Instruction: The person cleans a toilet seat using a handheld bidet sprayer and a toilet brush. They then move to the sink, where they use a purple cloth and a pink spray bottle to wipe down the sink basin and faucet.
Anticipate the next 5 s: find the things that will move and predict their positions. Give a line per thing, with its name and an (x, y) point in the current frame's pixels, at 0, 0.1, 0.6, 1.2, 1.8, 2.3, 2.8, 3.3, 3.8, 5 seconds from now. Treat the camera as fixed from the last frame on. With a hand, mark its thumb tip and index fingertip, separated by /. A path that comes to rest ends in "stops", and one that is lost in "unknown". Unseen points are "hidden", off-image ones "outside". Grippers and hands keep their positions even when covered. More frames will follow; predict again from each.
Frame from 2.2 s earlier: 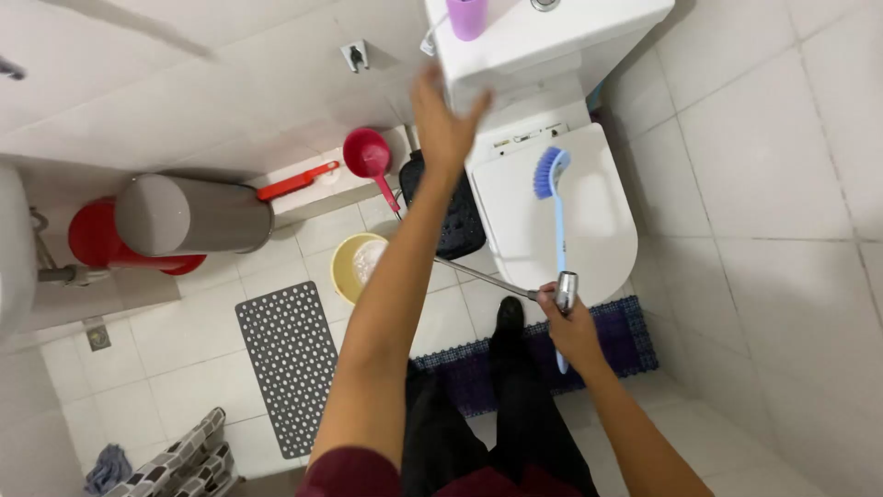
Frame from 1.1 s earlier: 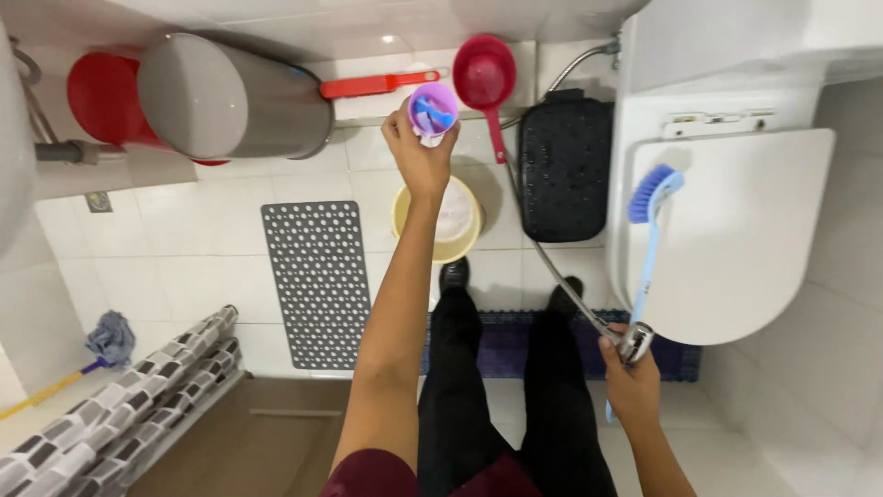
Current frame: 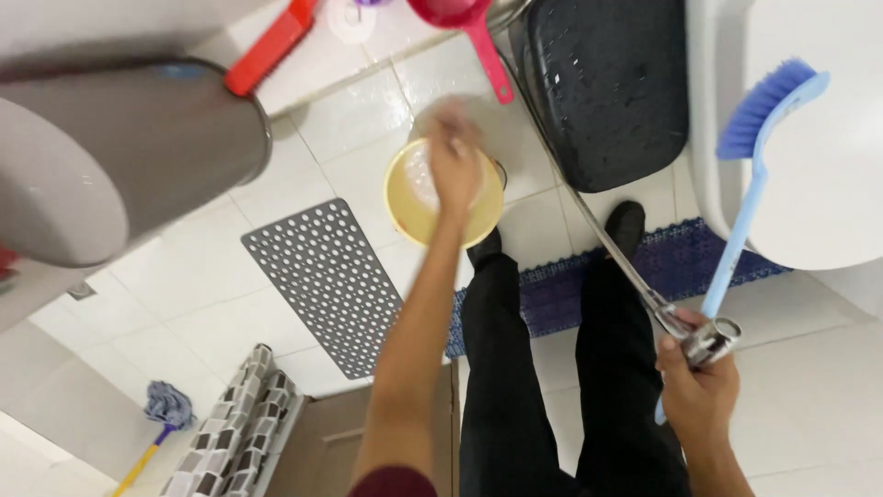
chrome bidet sprayer: (705, 341) (721, 333) outside outside outside outside (805, 343) (798, 359) (778, 372) (681, 379)
light blue toilet brush: (744, 221) (775, 219) outside outside outside outside outside outside outside outside
left hand: (462, 132)/(457, 110) (591, 277)/(597, 219) outside/(880, 342) outside outside outside (851, 358)/(794, 343) (839, 379)/(792, 365) (817, 387)/(776, 378) (727, 375)/(695, 383)
right hand: (664, 337)/(679, 317) (683, 338)/(697, 314) outside outside outside outside outside outside outside outside

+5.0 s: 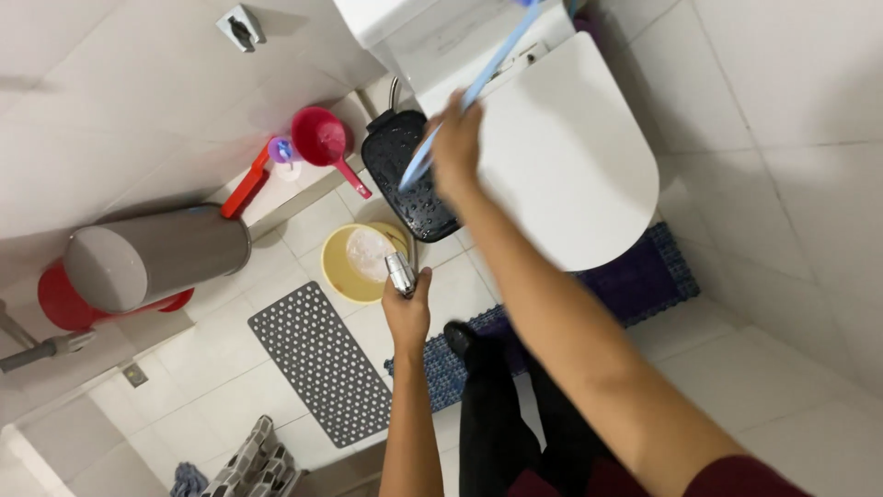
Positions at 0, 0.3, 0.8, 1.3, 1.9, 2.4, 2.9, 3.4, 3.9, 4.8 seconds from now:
chrome bidet sprayer: (400, 275) (399, 272) (400, 284) (411, 302) (409, 298) (405, 300) (406, 304) (409, 302) (411, 306) (390, 325)
light blue toilet brush: (483, 80) (475, 115) (438, 113) (382, 151) (522, 88) (436, 125) (496, 85) (431, 145) (408, 140) (428, 119)
left hand: (426, 270)/(418, 282) (422, 268)/(415, 275) (423, 280)/(414, 293) (434, 293)/(429, 293) (431, 298)/(423, 306) (430, 297)/(421, 308) (430, 299)/(424, 307) (431, 298)/(422, 307) (433, 305)/(425, 314) (414, 327)/(402, 338)
right hand: (459, 92)/(448, 105) (458, 135)/(447, 137) (405, 128)/(411, 122) (349, 198)/(354, 191) (515, 76)/(509, 82) (427, 136)/(419, 134) (482, 85)/(475, 103) (415, 190)/(431, 183) (404, 157)/(392, 158) (405, 142)/(391, 144)

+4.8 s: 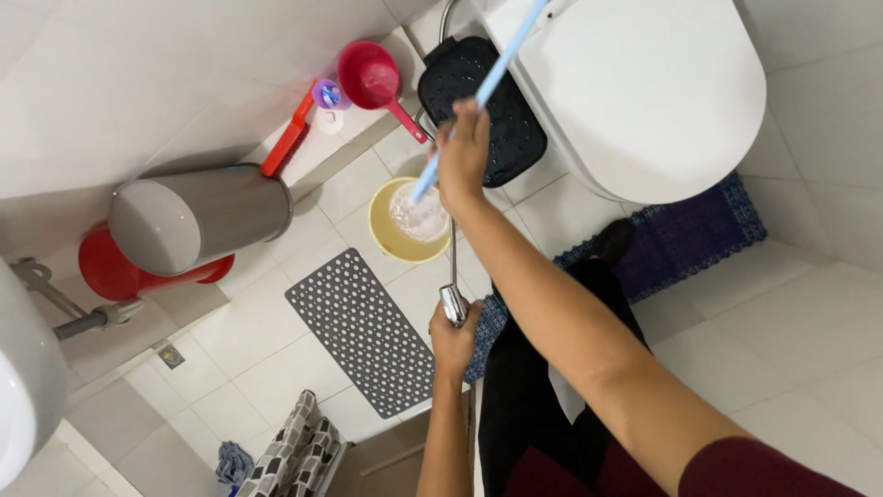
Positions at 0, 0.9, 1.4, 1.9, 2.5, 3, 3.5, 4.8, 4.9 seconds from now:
chrome bidet sprayer: (454, 305) (458, 307) (465, 303) (436, 304) (435, 304) (445, 312) (435, 317) (543, 89) (560, 81)
light blue toilet brush: (494, 76) (544, 45) (527, 53) (514, 51) (492, 56) (475, 77) (475, 105) (658, 214) (655, 216)
left hand: (480, 305)/(468, 318) (485, 301)/(477, 312) (491, 300)/(481, 314) (462, 299)/(455, 309) (463, 300)/(455, 314) (470, 306)/(462, 318) (458, 306)/(451, 319) (543, 105)/(538, 117) (561, 98)/(552, 108)
right hand: (469, 104)/(451, 108) (522, 60)/(507, 83) (494, 71)/(484, 95) (531, 5)/(524, 21) (473, 58)/(460, 76) (447, 97)/(441, 116) (478, 136)/(485, 138) (672, 266)/(664, 261) (667, 266)/(659, 262)

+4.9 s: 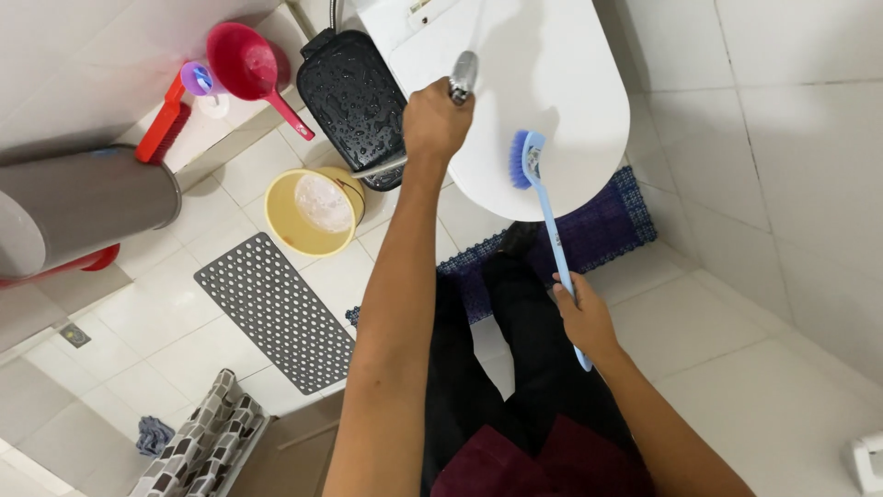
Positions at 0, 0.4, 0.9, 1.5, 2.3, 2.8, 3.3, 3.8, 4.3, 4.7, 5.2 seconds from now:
chrome bidet sprayer: (462, 79) (386, 144) (425, 139) (494, 124) (377, 291) (297, 447) outside outside (115, 470) (127, 296) (199, 72)
light blue toilet brush: (552, 232) (549, 231) (537, 247) (538, 243) (545, 250) (482, 366) (479, 384) (455, 393) (310, 467) (356, 445) (412, 374)
left hand: (463, 98)/(455, 108) (401, 156)/(391, 165) (443, 143)/(433, 145) (496, 137)/(486, 130) (399, 281)/(388, 293) (319, 441)/(307, 419) outside outside (132, 462)/(109, 454) (122, 297)/(128, 283) (179, 68)/(193, 50)
right hand: (556, 286)/(552, 278) (553, 285)/(551, 275) (546, 294)/(546, 286) (548, 291)/(547, 282) (557, 294)/(554, 278) (501, 408)/(503, 367) (504, 412)/(502, 381) (457, 426)/(469, 391) outside/(313, 481) (340, 476)/(351, 453) (399, 410)/(407, 388)

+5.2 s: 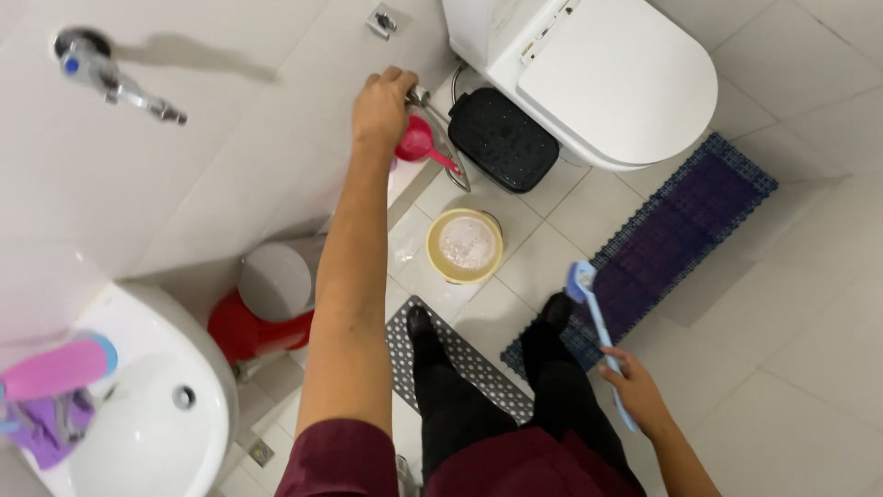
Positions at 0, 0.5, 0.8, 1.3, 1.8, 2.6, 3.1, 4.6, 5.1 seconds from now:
chrome bidet sprayer: (417, 95) (414, 49) (412, 50) (347, 3) stops
light blue toilet brush: (602, 333) (606, 343) (590, 330) (595, 320) (552, 286) (335, 488) outside (343, 230) (325, 156)
left hand: (404, 99)/(414, 82) (401, 48)/(406, 43) (400, 49)/(408, 40) (431, 142)/(391, 107) (481, 357)/(461, 337) (374, 464)/(372, 458) outside (378, 361)/(384, 349) (361, 323)/(374, 321)
right hand: (602, 369)/(601, 351) (603, 381)/(607, 369) (588, 361)/(588, 350) (591, 357)/(600, 334) (595, 320)/(600, 314) outside outside (385, 213)/(388, 204) (346, 130)/(347, 129)

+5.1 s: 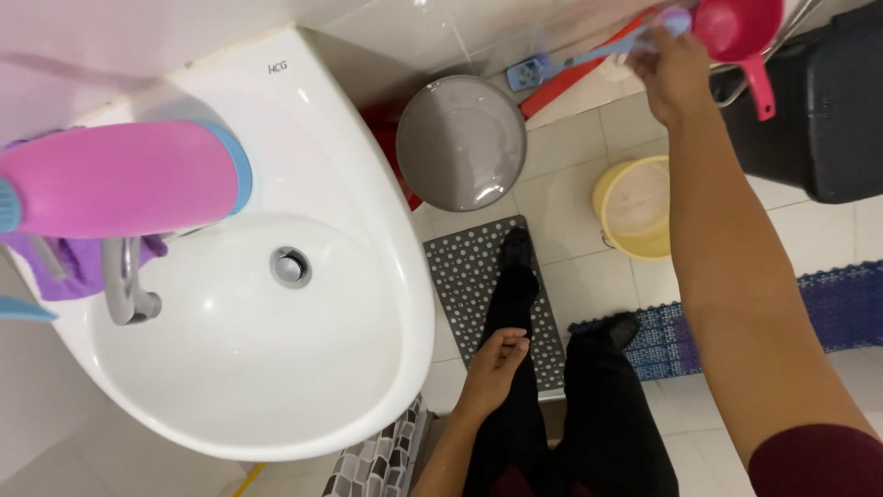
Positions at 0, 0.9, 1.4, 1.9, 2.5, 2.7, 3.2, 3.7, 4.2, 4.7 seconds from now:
light blue toilet brush: (593, 55) (581, 34) (581, 34) (581, 34) (581, 34) (581, 34) (581, 34) (581, 34) hidden hidden
purple cloth: (72, 265) (72, 265) (72, 265) (72, 265) (72, 265) (149, 178) (122, 152) (113, 149) (81, 158) (96, 200)
pink spray bottle: (117, 179) (117, 179) (117, 179) (117, 179) (117, 179) (117, 179) (128, 150) (126, 169) (136, 177) (226, 230)
left hand: (525, 341)/(526, 336) (540, 360)/(539, 340) (470, 466)/(456, 430) (129, 385)/(137, 352) (156, 191)/(99, 181) (151, 179)/(72, 161) (156, 195)/(41, 148) (118, 183)/(81, 161) (99, 199)/(46, 167) (52, 237)/(64, 220)
right hand: (645, 35)/(642, 33) (638, 317)/(627, 296) (637, 491)/(625, 441) (429, 426)/(425, 390) (239, 315)/(237, 247) (181, 225)/(213, 127) (122, 234)/(50, 104) (146, 279)/(73, 140) (147, 289)/(102, 129) (158, 248)/(204, 165)

